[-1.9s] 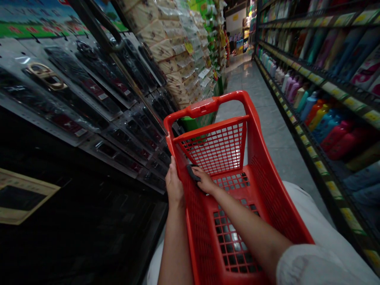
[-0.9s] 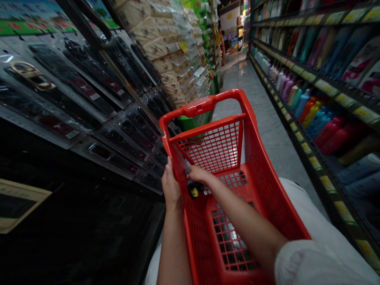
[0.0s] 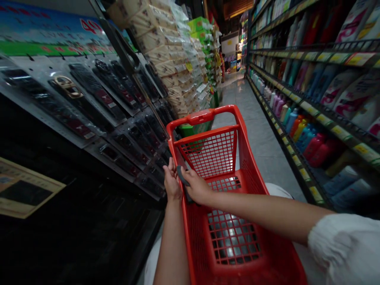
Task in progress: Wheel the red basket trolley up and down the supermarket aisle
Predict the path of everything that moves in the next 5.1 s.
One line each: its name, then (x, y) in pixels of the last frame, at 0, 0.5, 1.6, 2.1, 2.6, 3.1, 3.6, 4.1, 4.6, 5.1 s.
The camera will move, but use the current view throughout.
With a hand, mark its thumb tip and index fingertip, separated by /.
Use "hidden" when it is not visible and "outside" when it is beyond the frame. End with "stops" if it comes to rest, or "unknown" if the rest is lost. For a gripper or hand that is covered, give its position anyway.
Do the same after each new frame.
red plastic basket trolley: (226, 192) (224, 193) (224, 192) (223, 190) (224, 188) (222, 187) (221, 190) (218, 192) stops
grey and yellow cleaning cloth: (184, 181) (182, 174) (184, 167) (192, 188) (193, 183) (205, 188) (203, 186) (201, 186) (203, 199) (207, 184)
left hand: (163, 165)/(171, 157) (159, 169)/(171, 158) (156, 170)/(174, 157) (156, 169)/(173, 157) (164, 165)/(176, 155) (167, 166)/(176, 156) (182, 164)/(177, 156) (182, 166)/(177, 157) (182, 170)/(176, 156) (188, 174)/(186, 159)
right hand: (184, 183)/(177, 167) (185, 177)/(174, 167) (185, 175)/(181, 161) (188, 182)/(183, 171) (191, 180)/(185, 169) (203, 185)/(200, 184) (206, 192)/(202, 192) (201, 188)/(199, 189) (209, 209)/(205, 208) (207, 190)/(203, 188)

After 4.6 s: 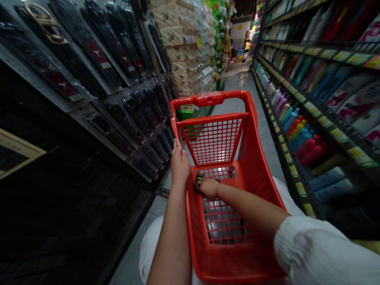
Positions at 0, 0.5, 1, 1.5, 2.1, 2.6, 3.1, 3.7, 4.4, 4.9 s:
grey and yellow cleaning cloth: (198, 184) (204, 170) (219, 167) (234, 165) (236, 181) (201, 182) (225, 173) (234, 170) (229, 171) (206, 173)
left hand: (184, 151)/(179, 137) (190, 156)/(189, 141) (194, 156)/(194, 144) (194, 156)/(192, 145) stops
right hand: (204, 194)/(200, 193) (204, 176)/(199, 174) (217, 173)/(215, 170) (232, 168)/(231, 165) (223, 182)/(227, 180) (204, 188)/(202, 187) (221, 178)/(218, 173) (230, 176)/(227, 170) (225, 175)/(223, 168) (204, 179)/(199, 175)

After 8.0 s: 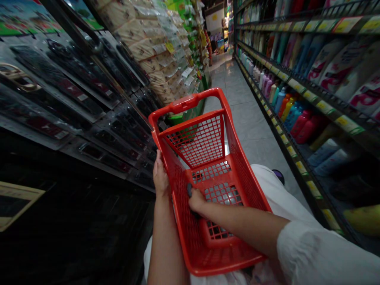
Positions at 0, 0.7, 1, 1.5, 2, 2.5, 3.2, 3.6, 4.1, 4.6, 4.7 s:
grey and yellow cleaning cloth: (186, 192) (175, 177) (165, 158) (177, 185) (198, 219) (185, 205) (183, 184) (185, 184) (189, 181) (194, 185) (196, 190)
left hand: (156, 158)/(160, 149) (144, 164)/(159, 150) (141, 167)/(156, 151) (136, 172)/(157, 151) (136, 170)/(158, 153) (136, 170)/(158, 153) (137, 169)/(159, 152) (137, 169)/(159, 152) (137, 168)/(160, 152) (158, 158)/(164, 151) (163, 157)/(165, 150)

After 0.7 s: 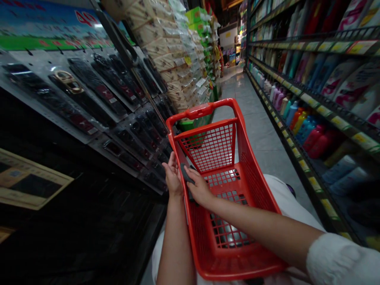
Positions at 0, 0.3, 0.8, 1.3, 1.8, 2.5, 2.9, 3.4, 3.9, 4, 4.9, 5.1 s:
grey and yellow cleaning cloth: (187, 177) (179, 158) (189, 185) (208, 220) (195, 205) (193, 186) (195, 186) (198, 184) (202, 188) (204, 194) (206, 209) (208, 220)
left hand: (161, 162)/(175, 150) (158, 164)/(172, 151) (154, 168)/(173, 151) (154, 167)/(174, 153) (154, 167)/(174, 153) (154, 166)/(174, 152) (154, 166)/(175, 152) (155, 165)/(175, 153) (174, 158)/(179, 151) (179, 157)/(180, 151) stops
right hand: (188, 181)/(180, 164) (185, 166)/(175, 154) (201, 196)/(181, 184) (209, 217)/(188, 201) (201, 220)/(187, 192) (191, 185)/(188, 175) (191, 185)/(189, 175) (196, 185)/(194, 171) (208, 197)/(200, 192) (209, 201)/(203, 198) (203, 205)/(195, 200) (204, 219)/(198, 215)

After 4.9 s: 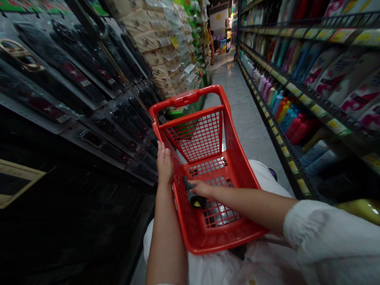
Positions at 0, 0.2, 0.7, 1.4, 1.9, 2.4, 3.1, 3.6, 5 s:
grey and yellow cleaning cloth: (195, 196) (197, 206) (192, 203) (196, 214) (193, 211) (193, 212) (205, 219) (201, 211) (204, 218)
right hand: (192, 192)/(184, 188) (193, 206)/(187, 202) (190, 207)/(182, 189) (198, 215)/(179, 200) (196, 213)/(177, 197) (197, 217)/(177, 201) (196, 216)/(188, 204) (189, 203)/(187, 203) (214, 227)/(209, 230)

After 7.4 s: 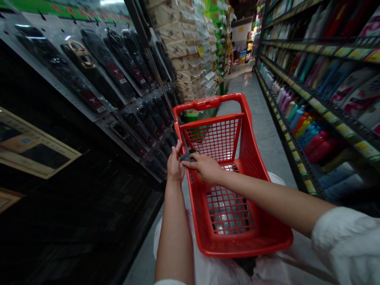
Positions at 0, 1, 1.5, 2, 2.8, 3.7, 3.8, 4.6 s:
grey and yellow cleaning cloth: (189, 158) (204, 222) (208, 238) (221, 244) (208, 186) (209, 195) (215, 178) (236, 182)
left hand: (173, 146)/(183, 140) (191, 149)/(186, 139) (192, 150)/(186, 139) (192, 150)/(186, 139) (194, 150)/(187, 138) (196, 153)/(189, 140) stops
right hand: (196, 169)/(182, 165) (216, 243)/(196, 239) (225, 253)/(207, 262) (237, 238)/(224, 266) (210, 198)/(207, 195) (213, 203)/(209, 200) (218, 187)/(215, 185) (227, 188)/(225, 182)

